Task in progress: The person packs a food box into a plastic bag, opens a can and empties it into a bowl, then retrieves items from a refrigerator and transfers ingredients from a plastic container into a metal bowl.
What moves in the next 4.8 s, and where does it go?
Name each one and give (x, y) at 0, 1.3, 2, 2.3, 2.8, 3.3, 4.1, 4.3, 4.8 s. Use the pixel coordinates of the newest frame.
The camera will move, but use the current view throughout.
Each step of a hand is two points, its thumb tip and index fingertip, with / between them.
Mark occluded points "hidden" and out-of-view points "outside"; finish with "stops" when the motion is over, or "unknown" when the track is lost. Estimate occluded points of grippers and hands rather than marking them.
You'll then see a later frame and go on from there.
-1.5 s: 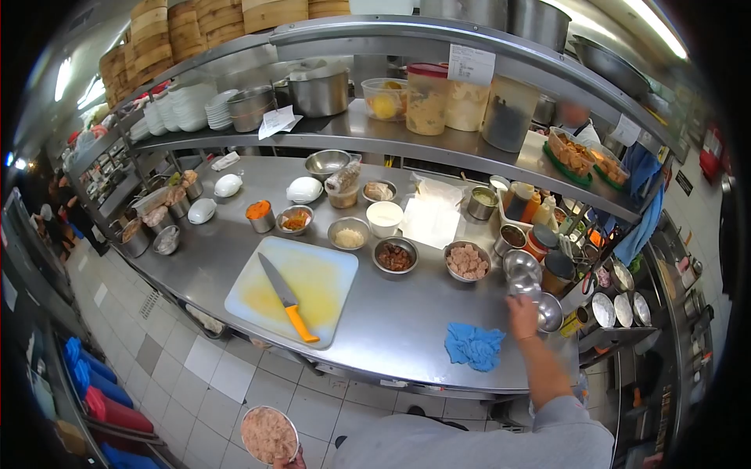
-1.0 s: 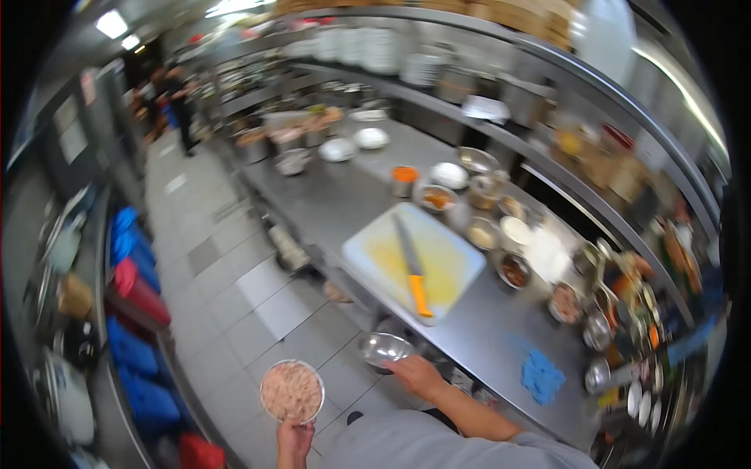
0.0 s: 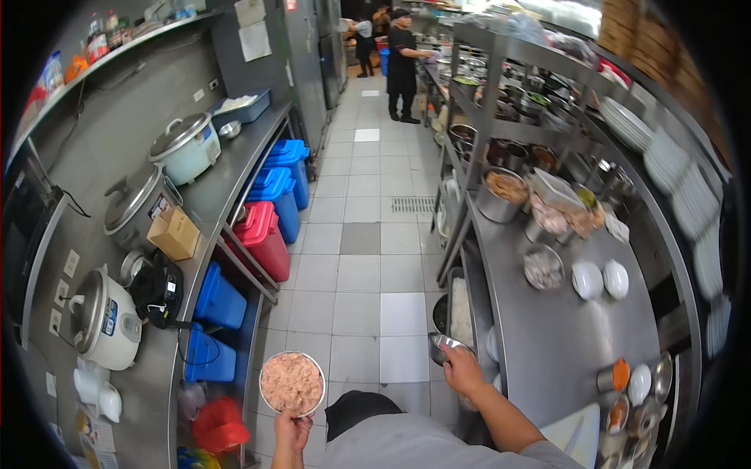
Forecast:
steel bowl of minced meat: (291, 383) (304, 139) (323, 86) (327, 79) (327, 71) (328, 66) (364, 67) (366, 69) (348, 74)
empty steel bowl: (446, 348) (389, 134) (405, 144) (390, 98) (326, 35) (323, 27) (331, 36) (324, 34) (325, 37)
grey refrigerator door with pale handle: (303, 70) (303, 70) (303, 70) (303, 70) (303, 70) (291, 53) (330, 47) (331, 58) (331, 58)
left hand: (296, 409)/(297, 393) (307, 142)/(307, 144) (322, 89)/(323, 90) (327, 81)/(327, 82) (330, 72)/(328, 73) (333, 65)/(328, 69) (367, 65)/(366, 68) (369, 67)/(367, 71) (353, 71)/(350, 76)
right hand: (448, 361)/(444, 341) (387, 128)/(392, 133) (408, 138)/(413, 144) (390, 92)/(393, 95) (322, 34)/(319, 32) (314, 31)/(315, 29) (332, 34)/(325, 35) (320, 26)/(318, 30) (321, 31)/(318, 35)

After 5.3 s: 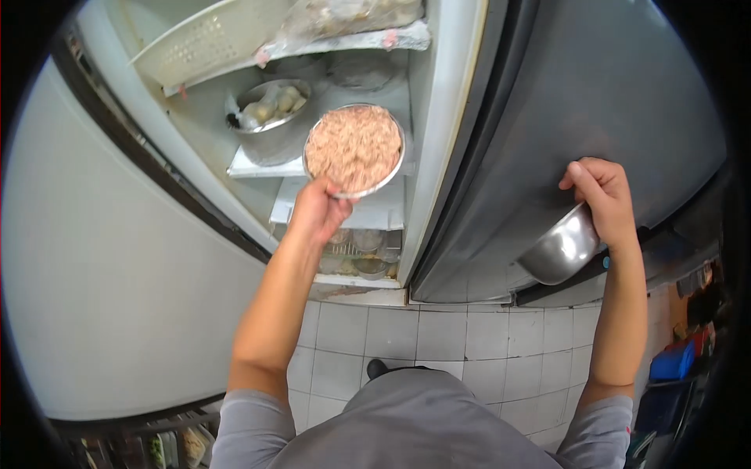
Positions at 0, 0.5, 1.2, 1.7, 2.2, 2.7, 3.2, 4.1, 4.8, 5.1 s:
steel bowl of minced meat: (353, 150) (361, 119) (391, 340) (527, 346) (560, 339) (560, 349) (533, 365) (534, 391) (498, 177) (441, 142)
empty steel bowl: (561, 247) (560, 244) (630, 341) (560, 431) (557, 428) (663, 300) (603, 206) (611, 248) (621, 275) (629, 305)
dark grey freezer door: (575, 147) (575, 147) (575, 147) (575, 147) (575, 147) (575, 147) (550, 135) (614, 109) stops
left hand: (332, 184)/(343, 174) (354, 140)/(359, 131) (396, 371)/(393, 350) (535, 373)/(526, 363) (565, 367)/(554, 357) (571, 372)/(558, 358) (551, 382)/(542, 373) (554, 400)/(540, 392) (508, 196)/(501, 186) (443, 144)/(443, 143)
right hand: (568, 163)/(568, 188) (569, 163)/(571, 192) (634, 317)/(635, 319) (572, 412)/(567, 423) (562, 421)/(561, 425) (667, 287)/(663, 271) (610, 176)/(601, 166) (600, 231)/(599, 236) (618, 282)/(618, 276) (626, 304)/(628, 307)

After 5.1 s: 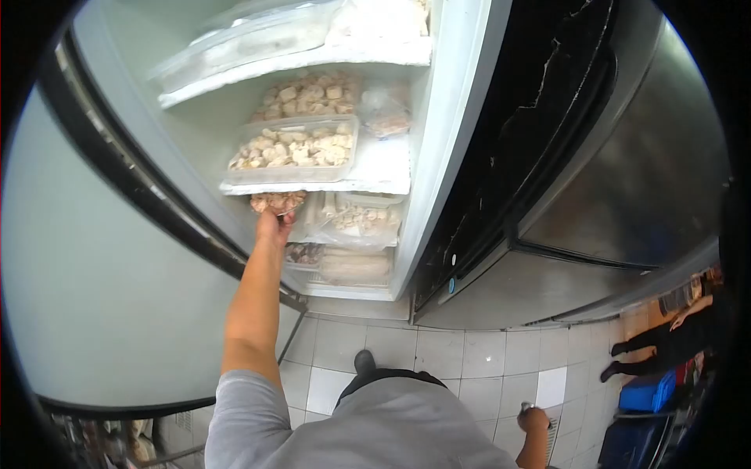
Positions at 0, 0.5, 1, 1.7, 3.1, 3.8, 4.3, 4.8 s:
empty steel bowl: (527, 413) (499, 448) outside (509, 434) (357, 429) outside (273, 433) (203, 403)
dark grey freezer door: (111, 281) (111, 281) (111, 281) (111, 281) (111, 281) (161, 289) (296, 190) (296, 190)
bunch of long white food sticks: hidden hidden hidden hidden outside (216, 462) (210, 446) (185, 418)
left hand: (276, 205)/(281, 202) (337, 193)/(331, 187) (354, 202)/(340, 182) (325, 230)/(317, 198) outside outside/(242, 468) (251, 467)/(238, 458) (210, 419)/(206, 417)
right hand: (521, 411)/(526, 413) outside (473, 466)/outside (510, 425)/(514, 427) (373, 433)/(365, 429) outside (295, 444)/(292, 446) (219, 417)/(218, 417)

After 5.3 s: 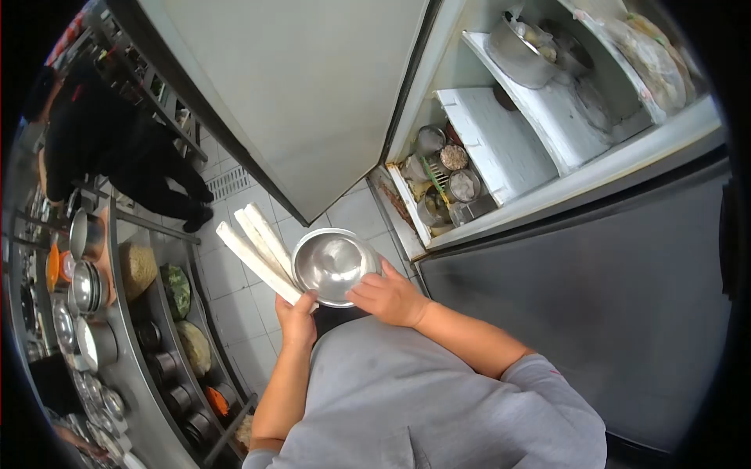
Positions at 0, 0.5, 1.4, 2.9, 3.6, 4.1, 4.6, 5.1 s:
empty steel bowl: (333, 266) (370, 196) (367, 205) (351, 203) (323, 235) (253, 270) (178, 321) (147, 263)
grey refrigerator door with pale handle: (293, 82) (293, 82) (293, 82) (293, 82) (293, 82) (293, 82) outside (421, 54)
bunch of long white food sticks: (261, 254) (257, 200) (395, 163) (316, 188) (281, 230) (220, 289) (158, 340) (125, 271)
round lidded plastic container: hidden hidden hidden hidden hidden (373, 216) (192, 191) (252, 158)
left hand: (313, 287)/(298, 270) (286, 251)/(284, 232) (348, 202)/(351, 162) (336, 199)/(330, 192) (305, 236)/(294, 227) (244, 283)/(231, 270) (171, 332)/(163, 318) (135, 271)/(135, 256)
right hand: (362, 299)/(350, 292) (375, 232)/(369, 223) (368, 169)/(370, 159) (416, 179)/(405, 182) (416, 180)/(423, 179) (377, 214)/(375, 213) (210, 191)/(210, 192) (254, 168)/(262, 167)

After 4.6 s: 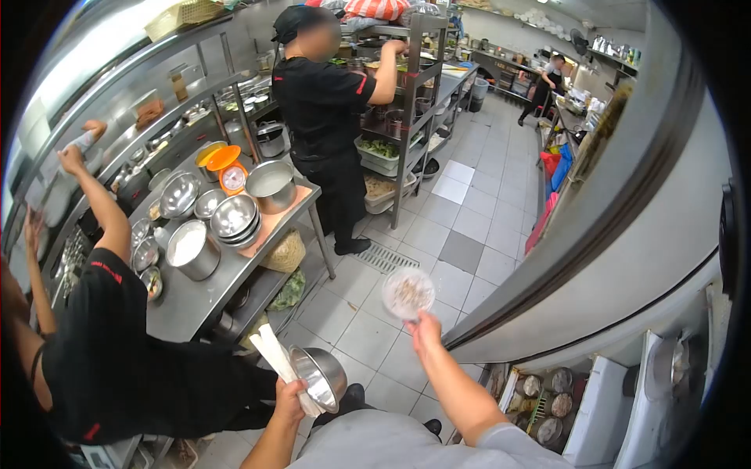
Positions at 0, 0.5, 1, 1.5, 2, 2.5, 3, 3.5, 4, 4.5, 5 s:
empty steel bowl: (318, 379) (335, 319) (418, 268) (467, 198) (491, 138) (489, 117) (477, 98) (482, 81) (482, 71) (464, 62) (459, 65)
grey refrigerator door with pale handle: (634, 252) (620, 350) (626, 386) hidden hidden hidden hidden hidden hidden hidden hidden
bunch of long white food sticks: (283, 368) (307, 308) (385, 265) (427, 213) (462, 153) (463, 135) (457, 117) (465, 94) (465, 84) (449, 74) (449, 79)
round lidded plastic container: (407, 292) (468, 317) (532, 398) (548, 275) (549, 195) (548, 170) (527, 121) (528, 113) (509, 89) (495, 71) (478, 60)
left hand: (305, 380)/(302, 358) (320, 310)/(326, 293) (414, 251)/(418, 247) (465, 181)/(463, 181) (485, 125)/(484, 124) (491, 108)/(488, 111) (477, 91)/(473, 93) (483, 75)/(480, 76) (482, 65)/(478, 65) (465, 59)/(460, 60) (462, 61)/(460, 63)
right hand: (421, 309)/(418, 306) (467, 328)/(467, 328) (523, 408)/(521, 406) (549, 285)/(549, 286) (550, 199)/(548, 202) (551, 171)/(549, 175) (531, 121)/(530, 124) (531, 113)/(530, 116) (514, 90)/(514, 91) (499, 72)/(498, 73) (483, 61)/(481, 62)

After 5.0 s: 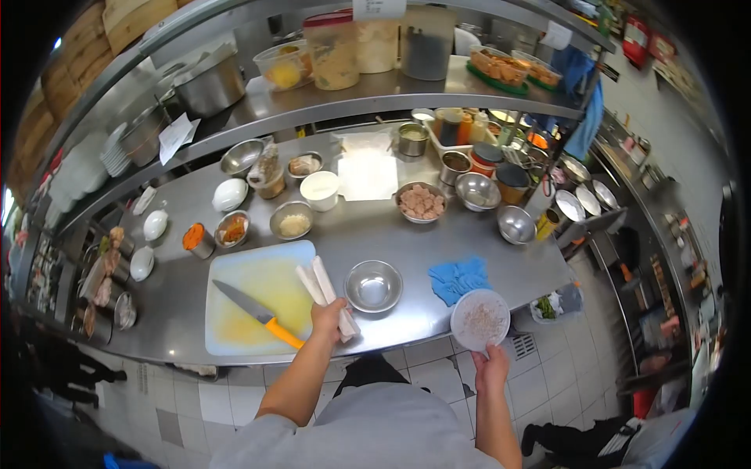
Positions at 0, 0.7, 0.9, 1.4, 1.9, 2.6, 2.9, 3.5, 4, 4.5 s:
bunch of long white food sticks: (327, 298) (345, 260) (352, 265) (352, 265) (352, 265) (352, 265) (352, 265) (352, 265) hidden hidden
round lidded plastic container: (480, 320) (446, 280) (446, 280) (447, 283) (450, 285) (449, 283) (445, 279) (443, 276) (442, 276) (432, 269)
clear plastic bag of brown food: (265, 164) (265, 164) (265, 164) (258, 175) (251, 186) (251, 195) stops
small steel bowl with wrapped food: (305, 164) (305, 164) (305, 164) hidden hidden hidden (299, 178) stops
left hand: (344, 297)/(337, 294) (333, 238)/(321, 233) (305, 176)/(305, 178) (276, 179)/(274, 176) (264, 197)/(258, 194) (295, 180)/(298, 175) (301, 183)/(301, 185) (331, 239)/(324, 231) (359, 265)/(356, 257) (431, 268)/(427, 240)
right hand: (489, 343)/(487, 338) (461, 294)/(456, 293) (459, 296)/(457, 292) (458, 296)/(457, 296) (461, 300)/(461, 298) (462, 298)/(461, 297) (456, 292)/(456, 290) (456, 290)/(453, 289) (459, 292)/(457, 291) (446, 259)/(451, 254)

